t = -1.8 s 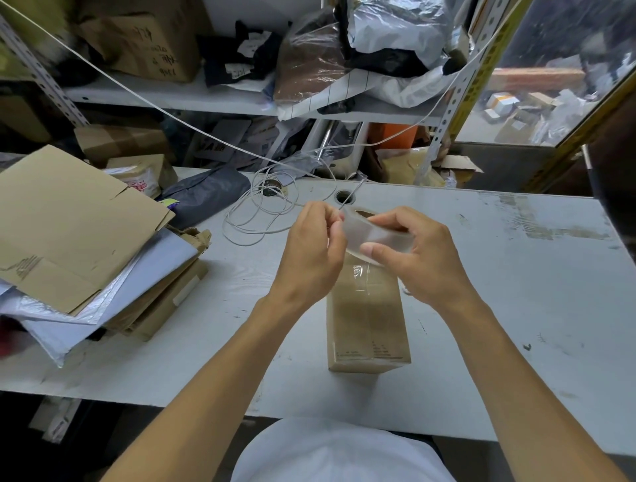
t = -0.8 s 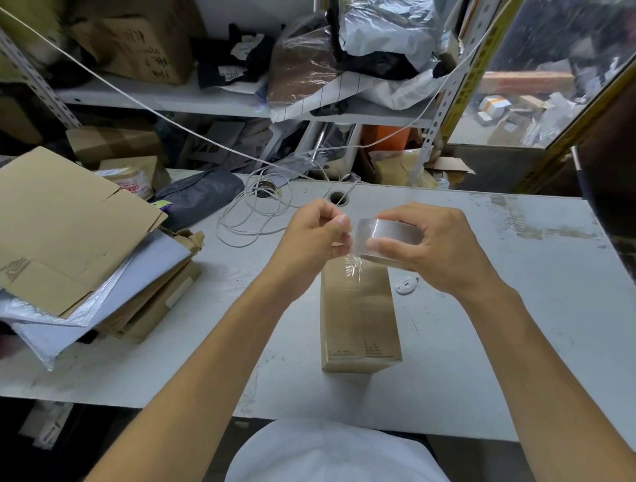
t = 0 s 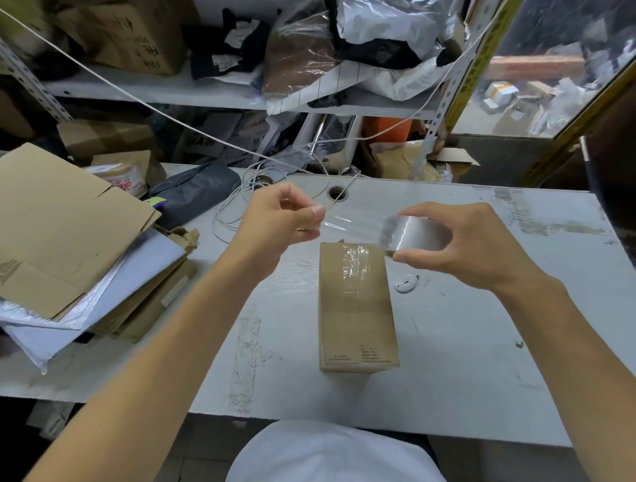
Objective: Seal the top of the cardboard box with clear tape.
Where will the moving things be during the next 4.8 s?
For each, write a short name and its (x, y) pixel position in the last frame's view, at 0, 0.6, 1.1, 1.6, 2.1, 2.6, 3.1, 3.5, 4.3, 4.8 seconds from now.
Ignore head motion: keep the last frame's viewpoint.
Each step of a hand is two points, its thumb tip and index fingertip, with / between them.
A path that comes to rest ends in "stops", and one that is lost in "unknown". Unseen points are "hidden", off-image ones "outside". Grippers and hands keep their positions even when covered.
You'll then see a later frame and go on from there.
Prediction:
small brown cardboard box: (357, 307) (357, 307) (357, 307) (357, 307) (357, 313) (353, 315) (347, 314) (344, 310) (348, 309) (342, 311)
roll of clear tape: (415, 237) (408, 238) (405, 241) (398, 242) (398, 243) (410, 247) (421, 257) stops
small white oval cutter: (405, 284) (405, 284) (405, 284) (405, 284) (405, 284) (405, 284) (405, 284) (405, 284) (434, 230) (394, 246)
left hand: (323, 213)/(313, 213) (307, 229)/(300, 229) (307, 242)/(302, 244) (317, 244)/(305, 241) (336, 248)/(328, 241) (327, 252)/(329, 243) (323, 253)/(340, 256) (315, 252)/(335, 262) (317, 252)/(337, 267) (315, 254)/(328, 267)
right hand: (399, 254)/(401, 211) (386, 222)/(394, 234) (376, 236)/(390, 242) (375, 239)/(385, 245) (376, 241)/(384, 244) (400, 256)/(400, 243) (398, 275)/(397, 257) (431, 252)/(417, 247) (445, 227)/(451, 216) (406, 239)/(411, 238)

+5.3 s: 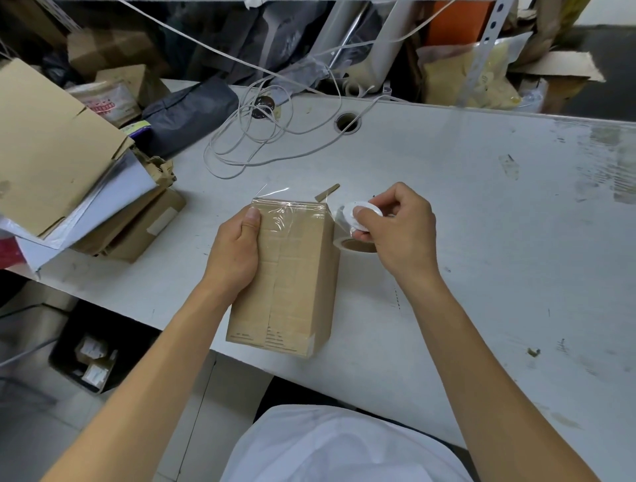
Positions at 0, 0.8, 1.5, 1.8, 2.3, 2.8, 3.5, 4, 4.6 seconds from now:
small brown cardboard box: (284, 276) (284, 277) (277, 274) (280, 275) (274, 299) (282, 297) (276, 294) (279, 295) (287, 285)
small white oval cutter: (362, 215) (441, 234) (446, 233) stops
left hand: (250, 207)/(273, 224) (251, 206)/(272, 227) (250, 203)/(274, 204) (255, 205)/(269, 192) (256, 226)/(265, 215) (271, 223)/(258, 229) (277, 228)/(277, 214) (282, 229)/(287, 220) (277, 210)/(296, 223)
right hand: (360, 209)/(372, 211) (446, 229)/(451, 229) (329, 204)/(320, 219) (326, 215)/(321, 207) (308, 235)/(303, 222) (306, 228)/(315, 241) (286, 233)/(291, 219) (284, 232)/(290, 227) (290, 215)/(300, 234)

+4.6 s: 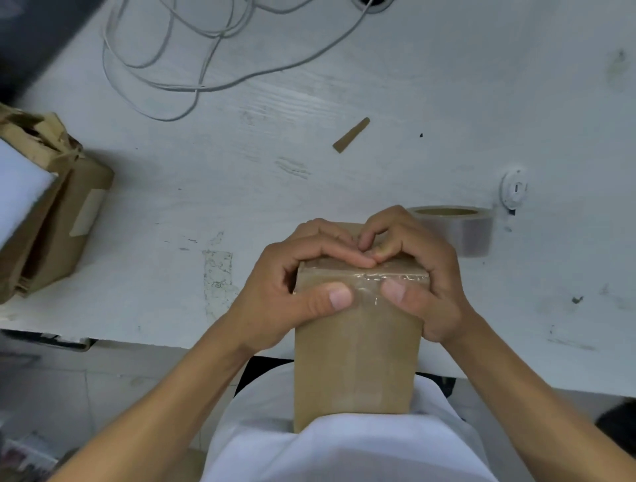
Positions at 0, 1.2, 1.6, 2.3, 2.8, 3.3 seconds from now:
small brown cardboard box: (358, 333) (354, 374) (358, 414) (291, 342) (380, 280) (387, 381)
left hand: (367, 280)/(370, 259) (334, 293)/(336, 231) (363, 374)/(356, 315) (242, 335)/(79, 217) (302, 305)/(307, 281) (291, 390)/(287, 346)
right hand: (370, 261)/(367, 263) (386, 287)/(370, 244) (305, 315)/(370, 305) (376, 398)/(412, 318) (417, 331)/(516, 260) (515, 405)/(525, 365)

